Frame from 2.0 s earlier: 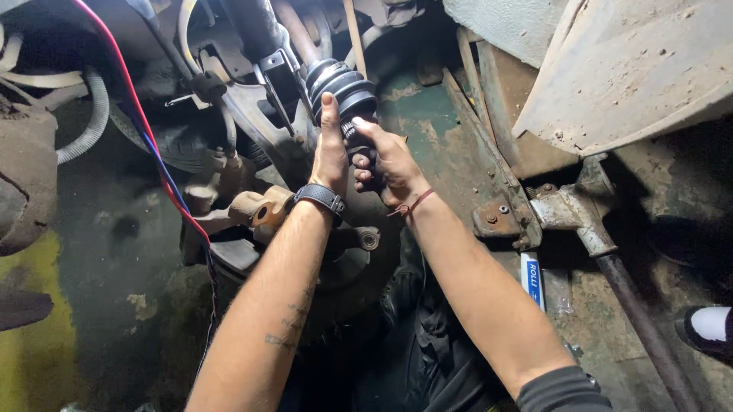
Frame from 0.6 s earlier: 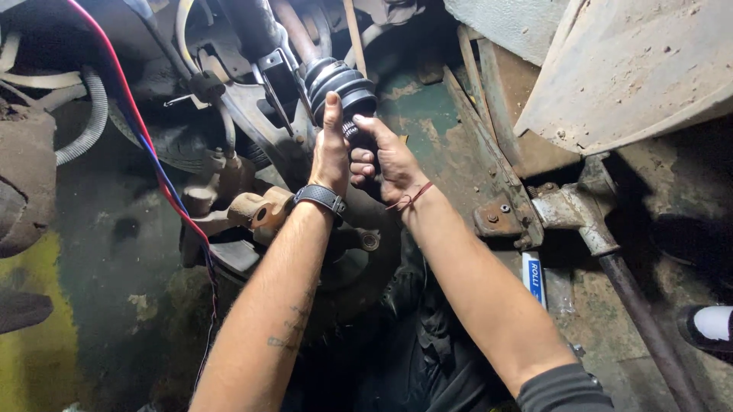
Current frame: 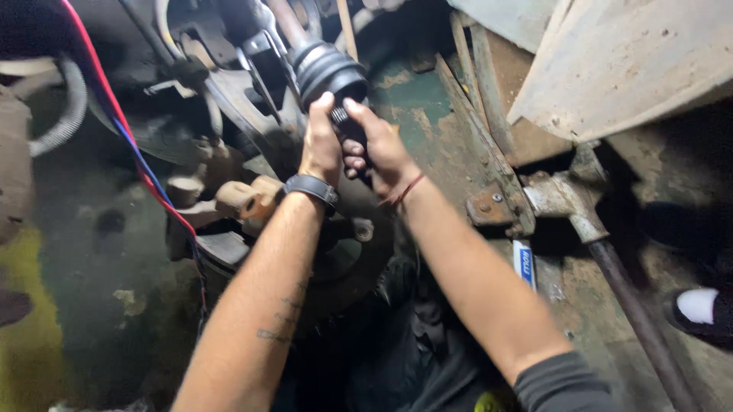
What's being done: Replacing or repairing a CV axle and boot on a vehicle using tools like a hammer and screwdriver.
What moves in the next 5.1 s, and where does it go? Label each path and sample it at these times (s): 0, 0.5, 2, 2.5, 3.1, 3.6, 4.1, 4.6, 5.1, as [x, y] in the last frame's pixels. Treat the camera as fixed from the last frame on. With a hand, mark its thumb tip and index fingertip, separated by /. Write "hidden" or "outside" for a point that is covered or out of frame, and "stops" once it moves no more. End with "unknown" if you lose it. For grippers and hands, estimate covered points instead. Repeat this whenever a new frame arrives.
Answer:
axle shaft with black ribbed rubber boot: [328, 73] [315, 119] [353, 90] [352, 96] [344, 103] [349, 101] [359, 92] [360, 97] [352, 96]
shiny steel CV joint: hidden hidden [542, 320] [404, 173] [382, 162] [469, 304] hidden hidden hidden
left hand: [326, 95]/[348, 109] [332, 132]/[347, 122] [341, 109]/[383, 103] [342, 98]/[389, 117] [337, 99]/[365, 122] [330, 115]/[354, 133] [353, 117]/[367, 129] [356, 121]/[376, 140] [348, 119]/[364, 145]
right hand: [354, 97]/[345, 128] [518, 321]/[517, 330] [532, 340]/[533, 352] [427, 193]/[424, 207] [397, 181]/[395, 197] [494, 324]/[484, 320] unknown

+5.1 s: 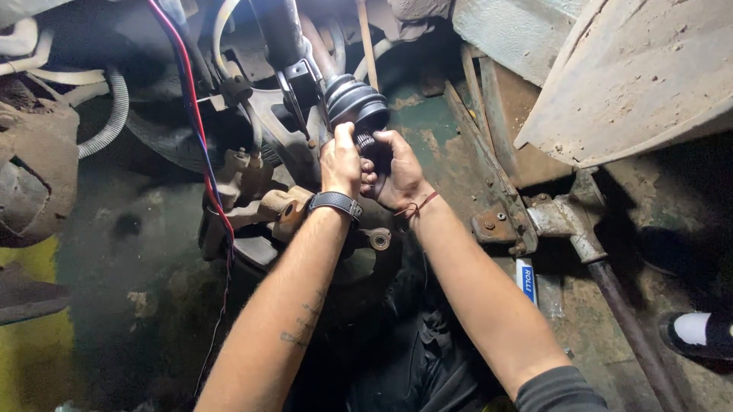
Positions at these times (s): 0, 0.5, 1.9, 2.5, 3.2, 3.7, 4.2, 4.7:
blue-handled screwdriver: hidden hidden hidden hidden hidden outside outside [579, 402]
left hand: [351, 124]/[363, 148] [357, 122]/[367, 142] [366, 135]/[370, 139] [357, 135]/[368, 133] [364, 137]/[370, 145] [346, 137]/[362, 124] [355, 129]/[365, 120] [357, 131]/[366, 133]
right hand: [377, 128]/[362, 147] [403, 142]/[398, 145] [403, 125]/[386, 143] [420, 129]/[408, 144] [487, 204]/[478, 207] outside outside outside/[586, 409]

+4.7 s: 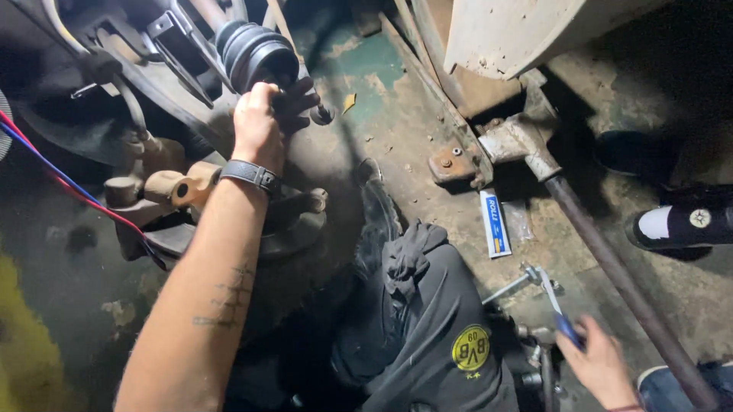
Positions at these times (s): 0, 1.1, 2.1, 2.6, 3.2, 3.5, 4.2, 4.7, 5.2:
axle shaft with black ribbed rubber boot: [257, 58] [255, 57] [254, 60] [260, 64] [250, 82] [255, 88] stops
blue-handled screwdriver: [562, 322] [304, 144] [303, 115] [298, 116] [402, 172] [485, 270] [539, 401] outside hidden
small wire circlip: hidden hidden hidden hidden hidden hidden hidden [482, 411] [418, 313]
left hand: [266, 89]/[281, 90] [270, 90]/[288, 91] [275, 88]/[288, 87] [284, 93]/[294, 85] [288, 73]/[288, 99] [361, 185]/[336, 138] outside outside/[478, 390] [421, 332]/[423, 301]
right hand: [554, 340]/[571, 327] [314, 161]/[307, 129] [303, 135]/[290, 98] [306, 119]/[286, 78] [386, 145]/[368, 115] [497, 250]/[432, 213] [573, 406]/[513, 394] outside/[496, 407] [518, 355]/[517, 335]

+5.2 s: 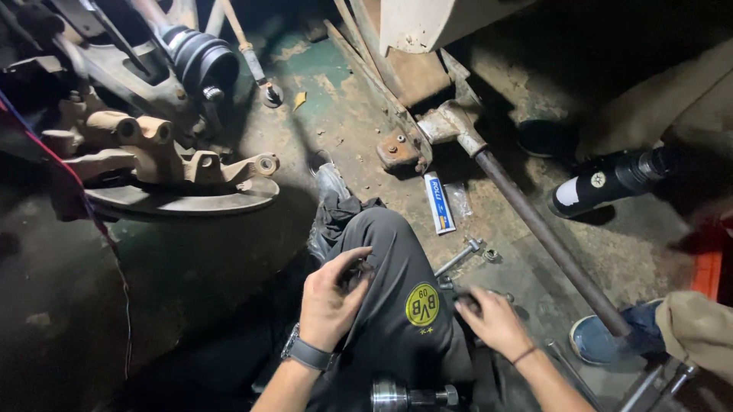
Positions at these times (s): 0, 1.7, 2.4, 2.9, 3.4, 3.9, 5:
metal-handled ball-peen hammer: hidden [493, 363] [490, 150] [466, 123] [468, 120] [464, 124] [475, 127]
small wire circlip: [365, 264] [394, 143] hidden hidden hidden hidden hidden
left hand: [369, 281]/[370, 253] [396, 147]/[396, 144] [435, 155]/[431, 133] [419, 153]/[417, 141] [418, 148]/[418, 139] [419, 146]/[420, 138] [426, 149]/[421, 142]
right hand: [460, 313]/[459, 297] [496, 388]/[508, 373] [504, 186]/[508, 169] [478, 151]/[477, 136] [471, 148]/[471, 131] [471, 154]/[470, 131] [477, 154]/[477, 141]

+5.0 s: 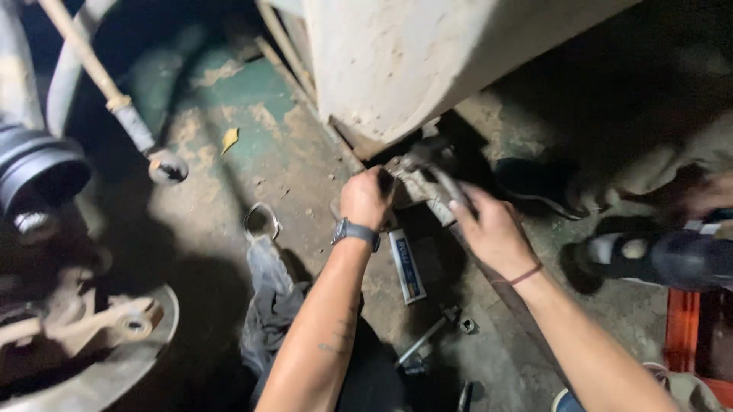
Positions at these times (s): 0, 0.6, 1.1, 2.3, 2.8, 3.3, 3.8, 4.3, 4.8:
metal-handled ball-peen hammer: [447, 182] [442, 187] [432, 170] [426, 184] [443, 182] [432, 184] [437, 181] [434, 185] [426, 196]
left hand: [389, 190]/[383, 180] [412, 194]/[406, 189] [391, 187]/[382, 183] [380, 195]/[379, 184] [387, 191]/[378, 183] [385, 198]/[376, 182] [380, 201]/[377, 180] [383, 200]/[378, 186] [385, 204]/[378, 190]
right hand: [450, 209]/[449, 189] [421, 187]/[428, 194] [433, 184]/[431, 186] [438, 205]/[434, 183] [453, 206]/[453, 183] [441, 208]/[437, 184] [444, 205]/[444, 182] [443, 213]/[442, 186] [436, 217]/[433, 194]

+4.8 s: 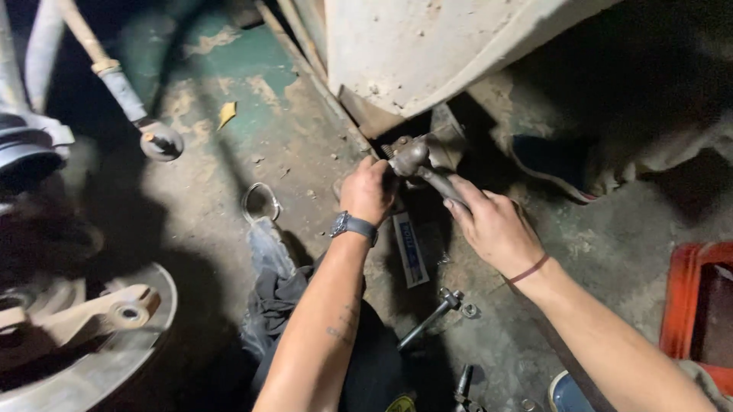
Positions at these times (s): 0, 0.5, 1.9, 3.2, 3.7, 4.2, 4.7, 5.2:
metal-handled ball-peen hammer: [439, 183] [438, 184] [470, 205] [467, 219] [472, 219] [471, 190] [457, 181] [459, 187]
left hand: [391, 189]/[385, 175] [387, 196]/[382, 168] [437, 230]/[428, 235] [413, 249]/[413, 235] [431, 226]/[431, 219] [404, 184]/[401, 170] stops
right hand: [449, 205]/[447, 180] [449, 205]/[448, 180] [451, 219]/[452, 226] [441, 233]/[453, 258] [447, 230]/[441, 235] [484, 205]/[474, 212] [469, 202]/[471, 184] [470, 204]/[470, 185]

